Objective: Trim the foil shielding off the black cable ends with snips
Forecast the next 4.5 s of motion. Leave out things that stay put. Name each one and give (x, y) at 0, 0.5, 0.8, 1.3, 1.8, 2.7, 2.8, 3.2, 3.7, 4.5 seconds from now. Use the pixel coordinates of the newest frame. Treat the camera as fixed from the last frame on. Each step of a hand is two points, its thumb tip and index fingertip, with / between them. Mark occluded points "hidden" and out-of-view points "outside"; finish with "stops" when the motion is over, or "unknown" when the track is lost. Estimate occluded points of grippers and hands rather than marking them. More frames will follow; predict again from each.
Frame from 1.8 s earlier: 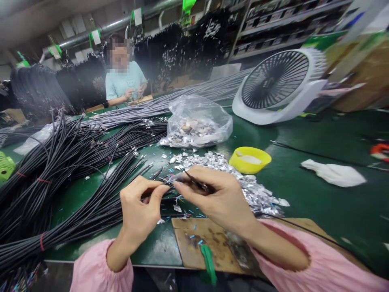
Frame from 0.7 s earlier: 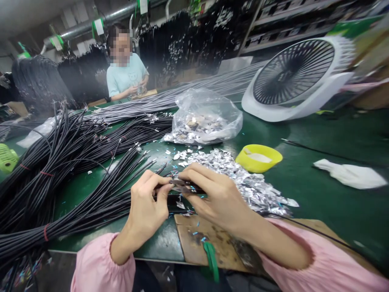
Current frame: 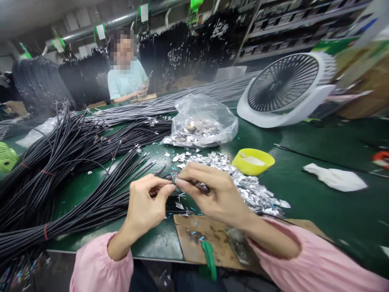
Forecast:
dark metal snips: (199, 187) (208, 176) (200, 172) (190, 190) (206, 173) (210, 182) (213, 184) (208, 181) (208, 177) (205, 169)
left hand: (172, 183)/(176, 191) (169, 184)/(169, 187) (172, 185)/(173, 187) (174, 183)/(178, 196) (173, 184)/(175, 186) (168, 182)/(172, 188) (168, 181)/(173, 190) (170, 179)/(173, 194) stops
right hand: (177, 178)/(181, 190) (183, 172)/(187, 181) (176, 175)/(182, 181) (196, 180)/(177, 178) (178, 176)/(184, 181) (186, 175)/(182, 178) (184, 176)/(181, 177) (182, 176)/(180, 179) (184, 176)/(188, 184) (183, 173)/(182, 182)

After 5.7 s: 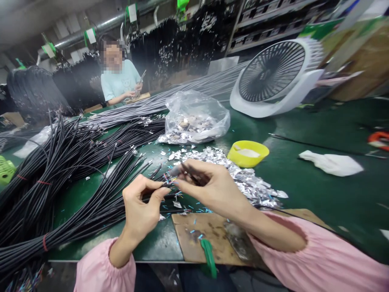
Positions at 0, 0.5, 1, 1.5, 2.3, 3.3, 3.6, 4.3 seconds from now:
dark metal snips: (191, 175) (203, 174) (190, 173) (193, 173) (198, 172) (202, 166) (200, 177) (203, 173)
black cable with foil end: hidden hidden hidden (123, 159) (162, 170) (161, 172) (159, 170) (161, 175)
left hand: (166, 186)/(164, 191) (168, 186)/(165, 193) (132, 177)/(133, 175) (126, 160)/(128, 163) (162, 171)/(165, 172) (158, 170)/(167, 179) (157, 170)/(164, 177) (165, 175)/(165, 178)
right hand: (173, 178)/(171, 179) (169, 186)/(166, 172) (171, 167)/(161, 163) (169, 189)/(164, 194) (174, 168)/(176, 177) (180, 164)/(173, 160) (176, 168)/(167, 171) (174, 169)/(171, 169)

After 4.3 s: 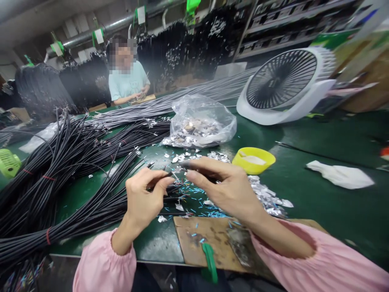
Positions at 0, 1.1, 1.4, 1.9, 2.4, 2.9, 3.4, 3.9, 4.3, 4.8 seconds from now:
dark metal snips: (208, 176) (206, 181) (215, 160) (207, 177) (202, 179) (204, 175) (208, 173) (202, 205) (209, 186) (209, 187)
left hand: (170, 177)/(170, 179) (173, 178)/(176, 193) (171, 176)/(174, 188) (173, 180)/(175, 183) (174, 178)/(174, 191) (172, 181)/(168, 191) (170, 178)/(164, 188) stops
right hand: (180, 170)/(176, 171) (182, 176)/(182, 182) (186, 158)/(198, 170) (184, 172)/(190, 183) (184, 174)/(183, 181) (181, 168)/(199, 187) (182, 170)/(180, 173) (186, 184)/(176, 184) (182, 174)/(170, 179) (182, 175)/(171, 182)

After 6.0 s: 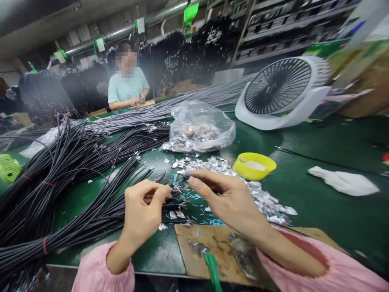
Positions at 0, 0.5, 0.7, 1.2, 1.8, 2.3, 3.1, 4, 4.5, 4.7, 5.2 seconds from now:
dark metal snips: (211, 187) (214, 182) (204, 202) (209, 185) (211, 197) (210, 182) (208, 186) (206, 182) (203, 185) (203, 192) (207, 195)
black cable with foil end: (167, 188) (178, 197) (175, 194) (169, 186) (170, 188) (168, 186) (170, 192) (172, 190) (162, 185) (160, 185) (164, 187)
left hand: (168, 185)/(169, 200) (177, 190)/(178, 211) (177, 187)/(174, 212) (168, 183)/(174, 199) (176, 183)/(172, 211) (176, 181)/(173, 203) (177, 193)/(173, 200) (168, 193)/(172, 199) (162, 185)/(159, 192) (161, 186)/(159, 192) (164, 187)/(163, 193)
right hand: (182, 177)/(180, 183) (189, 190)/(194, 204) (195, 181)/(192, 191) (183, 178)/(181, 182) (188, 186)/(183, 187) (184, 181)/(186, 188) (184, 187)/(188, 194) (184, 184)/(186, 193) (185, 179)/(174, 170) (179, 186)/(166, 183) (178, 186)/(166, 188)

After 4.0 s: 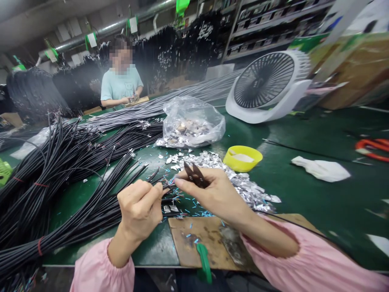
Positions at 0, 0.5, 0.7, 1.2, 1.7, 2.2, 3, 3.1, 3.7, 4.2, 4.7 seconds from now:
dark metal snips: (196, 176) (194, 179) (193, 186) (197, 188) (198, 188) (194, 187) (201, 184) (203, 177) (215, 182) (200, 169) (201, 165)
black cable with foil end: (164, 186) (154, 182) (152, 181) (156, 183) (157, 182) (156, 184) (166, 190) (168, 191) (163, 191) (163, 189) (163, 186)
left hand: (161, 189)/(165, 194) (154, 181)/(152, 188) (154, 182)/(151, 188) (156, 183)/(155, 188) (156, 183)/(157, 189) (161, 177)/(157, 205) (169, 188)/(168, 196) (172, 189)/(171, 200) (167, 185)/(165, 206) (166, 186)/(161, 197) (167, 180)/(166, 200)
right hand: (175, 179)/(177, 187) (176, 174)/(166, 166) (170, 181)/(158, 179) (170, 181)/(158, 184) (170, 181)/(160, 182) (171, 181)/(162, 179) (171, 185)/(177, 193) (174, 186)/(181, 197) (196, 166)/(193, 176) (171, 179)/(175, 180) (175, 167)/(181, 173)

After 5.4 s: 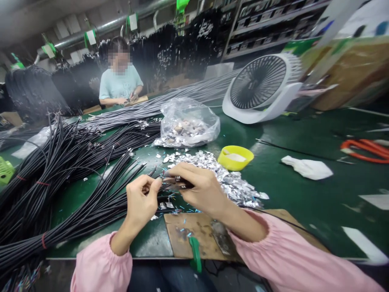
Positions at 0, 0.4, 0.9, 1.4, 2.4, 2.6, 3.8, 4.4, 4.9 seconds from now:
dark metal snips: (181, 183) (168, 191) (185, 167) (174, 174) (187, 172) (218, 155) (195, 178) (198, 174) (192, 174)
black cable with foil end: (159, 180) (156, 182) (151, 176) (156, 177) (163, 177) stops
left hand: (161, 180)/(160, 192) (162, 180)/(157, 193) (154, 175)/(154, 183) (159, 176)/(161, 185) (165, 177)/(165, 182) (163, 176)/(165, 182) (164, 179)/(164, 183) (166, 179)/(166, 184) (164, 177)/(167, 185)
right hand: (179, 179)/(165, 180) (182, 185)/(169, 190) (167, 163)/(169, 172) (172, 174)/(168, 175) (169, 168)/(177, 177) (186, 154)/(191, 164) (176, 174)/(174, 179) (177, 172)/(182, 182) (176, 175)/(178, 185)

